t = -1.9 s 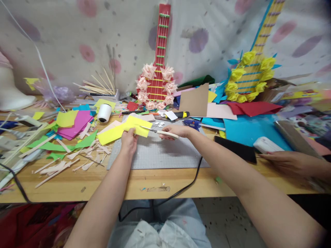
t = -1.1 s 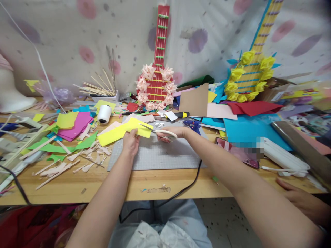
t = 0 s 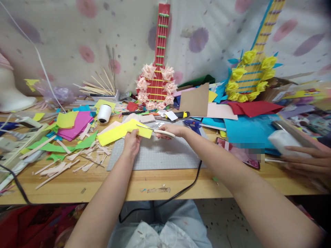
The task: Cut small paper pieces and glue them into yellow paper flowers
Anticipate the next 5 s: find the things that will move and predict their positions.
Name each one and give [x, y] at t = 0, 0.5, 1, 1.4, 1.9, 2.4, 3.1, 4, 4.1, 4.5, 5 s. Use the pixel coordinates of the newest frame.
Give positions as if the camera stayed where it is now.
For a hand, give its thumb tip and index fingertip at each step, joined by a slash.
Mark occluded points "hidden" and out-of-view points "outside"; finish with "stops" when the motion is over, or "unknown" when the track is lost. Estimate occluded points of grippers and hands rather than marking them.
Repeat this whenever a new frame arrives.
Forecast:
white-handled scissors: [157, 130] [156, 130] [154, 130] [154, 130] [153, 129] [160, 126] [165, 124] [167, 112] stops
yellow paper piece: [136, 127] [137, 126] [136, 126] [136, 127] [137, 128] [128, 128] [134, 129] [133, 128] [132, 128] [128, 127] [128, 128]
folded yellow paper strip: [145, 133] [147, 134] [147, 135] [147, 134] [149, 135] [143, 137] [147, 139] [148, 139] [147, 138] [145, 137] [141, 136]
left hand: [139, 129]/[136, 123] [141, 129]/[139, 123] [142, 129]/[140, 125] [142, 129]/[140, 124] [144, 130]/[142, 126] [123, 127]/[121, 124] [135, 132]/[134, 133] [135, 131]/[133, 131] [134, 129]/[132, 129] [129, 128]/[126, 126] [128, 126]/[127, 127]
right hand: [155, 136]/[160, 138] [153, 134]/[157, 139] [152, 136]/[156, 138] [152, 136]/[156, 138] [151, 137]/[158, 137] [159, 134]/[162, 134] [168, 129]/[169, 128] [169, 111]/[168, 110] [168, 112]/[166, 110] [152, 132]/[150, 126] [146, 140]/[144, 129]

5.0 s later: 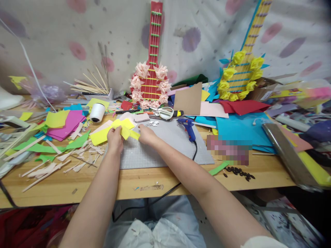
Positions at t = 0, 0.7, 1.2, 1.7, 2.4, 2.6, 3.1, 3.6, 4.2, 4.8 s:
white-handled scissors: [160, 111] [160, 111] [160, 111] [160, 111] [160, 111] [160, 111] [159, 111] [159, 110] [157, 103] [155, 127]
yellow paper piece: [122, 127] [136, 133] [135, 130] [126, 130] [113, 130] stops
folded yellow paper strip: [134, 135] [144, 132] [144, 133] [149, 129] [144, 130] [140, 129] [136, 128] [134, 128] [133, 128] [139, 131]
left hand: [122, 126]/[120, 126] [135, 126]/[139, 124] [138, 129]/[135, 127] unknown
right hand: [140, 139]/[138, 128] [143, 136]/[145, 129] [144, 135]/[146, 130] [150, 131]/[152, 127] [146, 131]/[147, 127] [155, 115]/[155, 113] [165, 110]/[164, 108] [165, 109]/[164, 108] [158, 109]/[160, 106] [147, 134]/[151, 130]

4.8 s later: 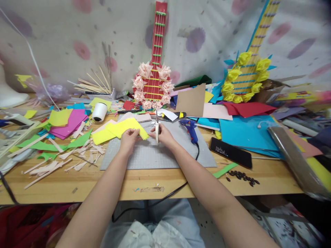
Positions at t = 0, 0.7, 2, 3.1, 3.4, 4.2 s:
white-handled scissors: [157, 127] [159, 126] [162, 112] stops
folded yellow paper strip: [141, 131] [147, 132] [135, 130] [160, 135] stops
narrow yellow paper offcut: hidden [142, 128] [129, 125] [124, 120] [123, 120] [122, 126]
left hand: [141, 129]/[137, 132] [145, 131]/[140, 134] [133, 130]/[128, 128] [124, 125]/[117, 121] [124, 123]/[116, 117] [157, 131]/[155, 128]
right hand: [149, 135]/[153, 130] [151, 134]/[154, 132] [162, 115]/[163, 112] [156, 133]/[159, 129] [157, 134]/[160, 133] [156, 135]/[161, 132]

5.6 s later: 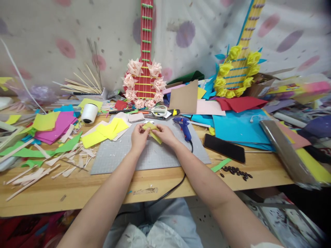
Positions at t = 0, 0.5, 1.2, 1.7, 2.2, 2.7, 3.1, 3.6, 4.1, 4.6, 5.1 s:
folded yellow paper strip: [154, 134] [160, 128] [153, 131] [151, 134] stops
blue hot glue gun: [183, 125] [183, 125] [183, 125] [183, 125] [183, 125] [183, 120] [165, 120] [159, 129] [157, 130] stops
small white paper piece: hidden [150, 123] [140, 128] [133, 124] [129, 122] [140, 129] stops
left hand: [149, 128]/[146, 125] [150, 126]/[151, 126] [142, 129]/[141, 127] [133, 125]/[134, 127] [130, 125]/[131, 126] [140, 132]/[140, 132] stops
right hand: [152, 130]/[152, 131] [160, 126]/[161, 129] [153, 130]/[154, 133] [153, 134]/[155, 128] [175, 138]/[177, 140] [178, 122]/[180, 124] [160, 123]/[162, 128] [155, 133]/[156, 132] [154, 135]/[154, 134] stops

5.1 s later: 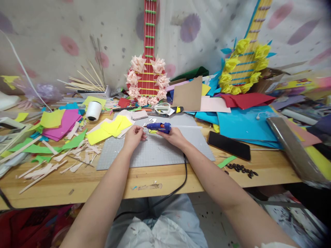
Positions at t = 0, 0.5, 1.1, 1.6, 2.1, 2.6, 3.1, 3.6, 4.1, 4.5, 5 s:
blue hot glue gun: [160, 127] [162, 125] [161, 126] [161, 127] [168, 121] [183, 119] [186, 120] stops
small white paper piece: [143, 127] [144, 127] [144, 127] [144, 127] [144, 127] [144, 125] [140, 123] [142, 124] [145, 123] [147, 124] [150, 125]
left hand: [144, 129]/[143, 129] [144, 129]/[143, 129] [144, 129]/[143, 129] [143, 129]/[143, 130] [144, 129]/[144, 130] [144, 129]/[143, 129] [141, 126]/[140, 127] [142, 127]/[142, 127] [145, 127]/[145, 128] [147, 126]/[147, 127] [150, 128]/[150, 129]
right hand: [157, 133]/[158, 131] [158, 131]/[159, 131] [158, 132]/[159, 132] [158, 132]/[159, 132] [164, 126]/[166, 128] [180, 124]/[181, 122] [189, 130]/[194, 128] [161, 131]/[156, 128] [162, 130]/[157, 124] [159, 128]/[157, 124] [159, 124]/[159, 124]

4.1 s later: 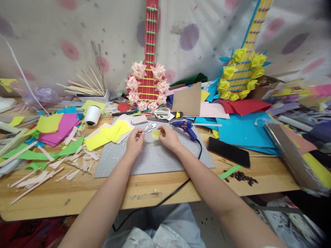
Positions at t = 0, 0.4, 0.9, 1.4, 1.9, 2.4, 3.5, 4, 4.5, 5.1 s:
folded yellow paper strip: [156, 134] [157, 137] [158, 134] [160, 136] [160, 136] [160, 136] [163, 138] [163, 137] [164, 140] [165, 140]
small white paper piece: [145, 129] [147, 130] [150, 130] stops
left hand: [145, 133]/[145, 133] [148, 132]/[147, 133] [150, 134]/[150, 135] [151, 135]/[150, 136] [151, 135]/[151, 137] [150, 134]/[149, 136] [150, 135]/[149, 137] [150, 135]/[150, 134] stops
right hand: [162, 135]/[157, 130] [159, 134]/[157, 129] [159, 129]/[159, 129] [159, 130]/[159, 132] [158, 131]/[157, 132] [158, 132]/[158, 132] [158, 131]/[158, 132] [158, 131]/[158, 132] [154, 132]/[156, 125] [153, 133]/[154, 123]

